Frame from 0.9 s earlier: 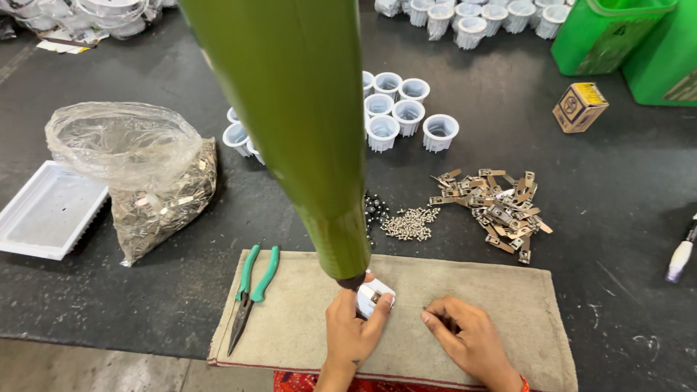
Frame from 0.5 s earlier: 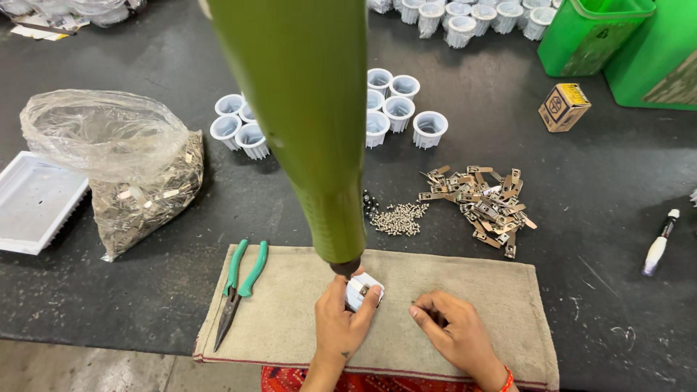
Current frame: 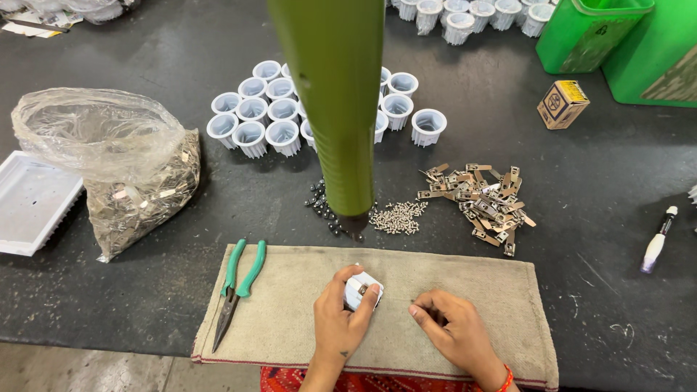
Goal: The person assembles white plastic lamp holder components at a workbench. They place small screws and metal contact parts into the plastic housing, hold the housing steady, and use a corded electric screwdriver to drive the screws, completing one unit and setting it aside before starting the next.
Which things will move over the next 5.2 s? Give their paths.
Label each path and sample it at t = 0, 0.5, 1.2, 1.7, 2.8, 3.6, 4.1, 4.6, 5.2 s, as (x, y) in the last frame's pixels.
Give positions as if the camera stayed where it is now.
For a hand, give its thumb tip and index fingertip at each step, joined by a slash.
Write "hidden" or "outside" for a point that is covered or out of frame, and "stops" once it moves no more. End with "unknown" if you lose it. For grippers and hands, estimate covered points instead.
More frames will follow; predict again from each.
left hand: (374, 287)/(360, 269) (374, 287)/(361, 269) (373, 285)/(361, 268) (373, 286)/(359, 272) (357, 280)/(359, 270) (356, 280)/(360, 272) (356, 280)/(358, 270) (360, 279)/(355, 263) (362, 279)/(357, 265)

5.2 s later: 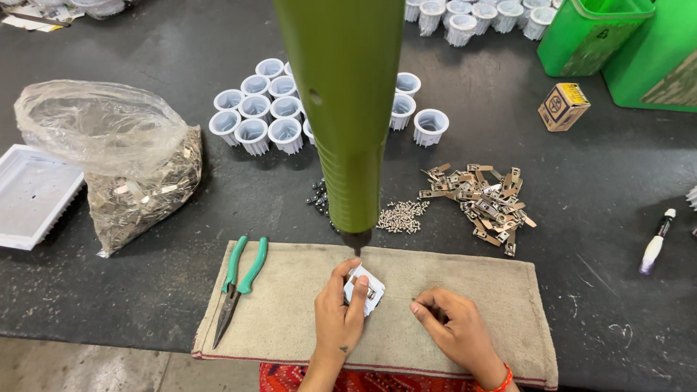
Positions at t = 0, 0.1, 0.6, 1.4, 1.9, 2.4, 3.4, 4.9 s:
white plastic lamp holder housing with metal contact: (365, 291) (365, 290) (366, 292) (365, 291) (362, 288) (362, 280) (352, 293) (349, 299)
left hand: (363, 278)/(358, 264) (363, 277)/(356, 263) (363, 277)/(355, 263) (362, 278)/(357, 263) (368, 281)/(357, 261) (378, 279)/(352, 248) (369, 297)/(338, 264) (289, 379)/(246, 348)
right hand: (414, 307)/(419, 307) (414, 307)/(419, 307) (416, 307)/(421, 305) (414, 308)/(418, 306) (411, 306)/(416, 304) (407, 295)/(413, 296) (413, 278)/(418, 280) (445, 259)/(454, 271)

